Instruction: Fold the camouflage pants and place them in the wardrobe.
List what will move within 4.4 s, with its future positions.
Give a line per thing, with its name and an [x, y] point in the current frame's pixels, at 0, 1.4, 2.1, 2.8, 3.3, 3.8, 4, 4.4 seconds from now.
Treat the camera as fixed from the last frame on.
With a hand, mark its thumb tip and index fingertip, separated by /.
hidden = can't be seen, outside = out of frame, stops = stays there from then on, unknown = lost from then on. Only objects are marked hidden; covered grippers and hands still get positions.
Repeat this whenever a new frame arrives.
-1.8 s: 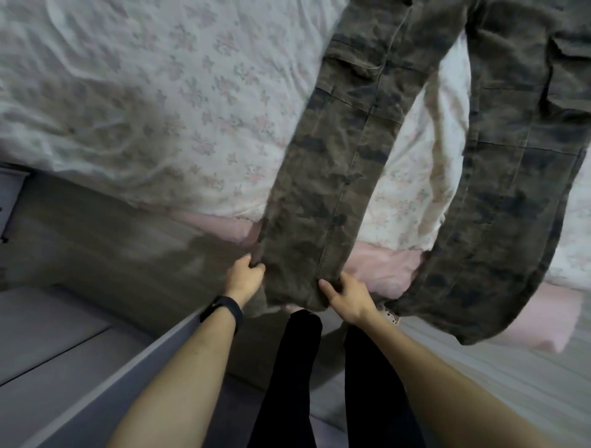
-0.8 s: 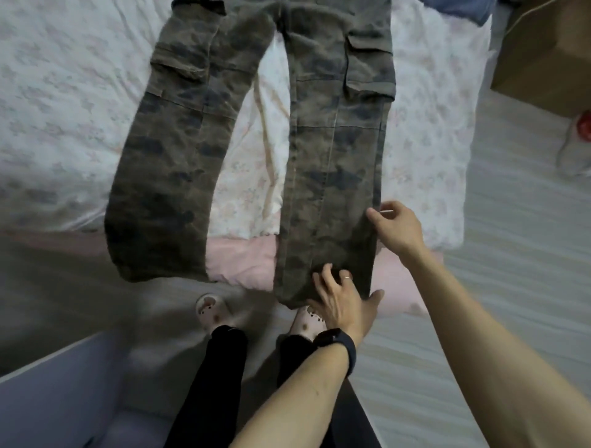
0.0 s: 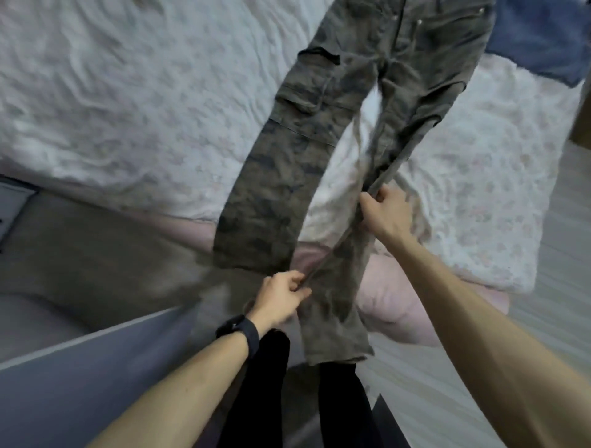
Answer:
camouflage cargo pants: [392, 152] [310, 113] [333, 93] [320, 93] [317, 77] [340, 70] [343, 58] [335, 57]
left hand: [309, 290]/[305, 277] [267, 146]/[262, 148] [297, 101]/[286, 100] [287, 101]/[280, 103] [292, 78]/[289, 83] outside/[339, 0] outside outside
right hand: [361, 197]/[359, 203] [305, 86]/[322, 104] [334, 37]/[364, 36] [346, 33]/[352, 40] [331, 34]/[331, 33] outside/[401, 12] outside [386, 24]/[386, 37]

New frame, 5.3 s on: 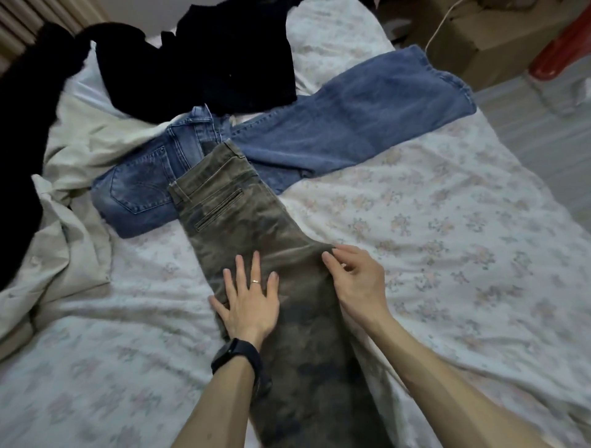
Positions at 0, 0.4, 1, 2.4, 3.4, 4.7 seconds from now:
camouflage cargo pants: [300, 309] [296, 334] [304, 367] outside outside [288, 300]
left hand: [273, 273]/[255, 253] [261, 295]/[240, 275] outside outside outside [184, 237]/[173, 237]
right hand: [327, 253]/[323, 253] [322, 310]/[330, 304] outside unknown

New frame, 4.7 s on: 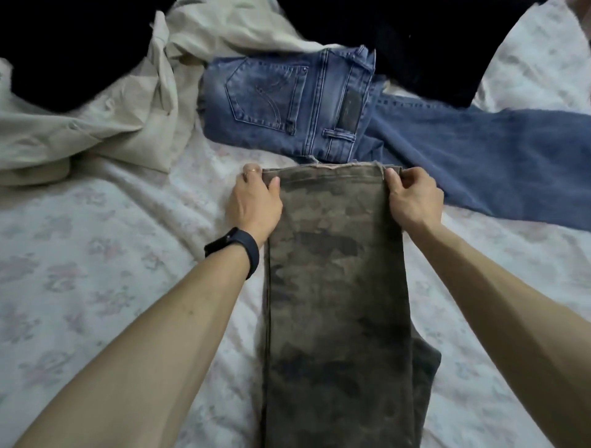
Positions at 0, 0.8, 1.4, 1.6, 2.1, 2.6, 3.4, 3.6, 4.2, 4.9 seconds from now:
camouflage cargo pants: [337, 309] [329, 322] [333, 338] [336, 363] outside outside [349, 439] outside [350, 435] [390, 437]
left hand: [273, 178]/[258, 170] [269, 426]/[268, 373] outside outside outside outside [289, 350]/[269, 355] [311, 386]/[290, 342] [348, 353]/[331, 328] [334, 385]/[322, 347]
right hand: [393, 167]/[398, 176] [373, 440]/[384, 391] outside outside outside outside [393, 344]/[404, 367] [392, 369]/[416, 349] outside/[431, 447] outside

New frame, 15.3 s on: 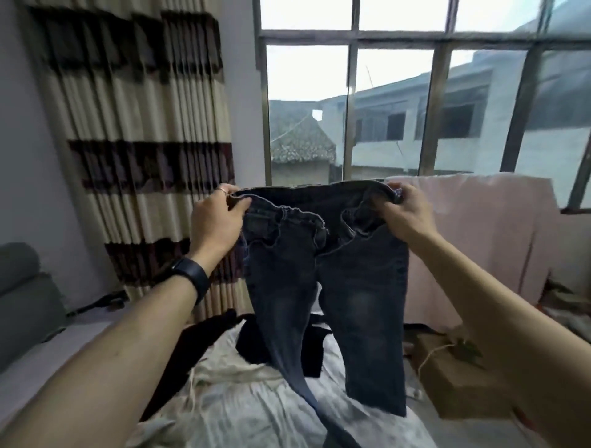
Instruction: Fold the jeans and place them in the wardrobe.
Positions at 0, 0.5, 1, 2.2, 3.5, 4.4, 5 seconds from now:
blue jeans: [328, 282] [338, 271] [341, 346] outside outside outside outside
left hand: [249, 195]/[241, 193] [243, 75]/[235, 99] outside/[117, 31] [250, 371]/[248, 369] outside outside outside
right hand: [370, 195]/[374, 193] [459, 84]/[467, 95] outside [355, 367]/[359, 370] outside outside outside

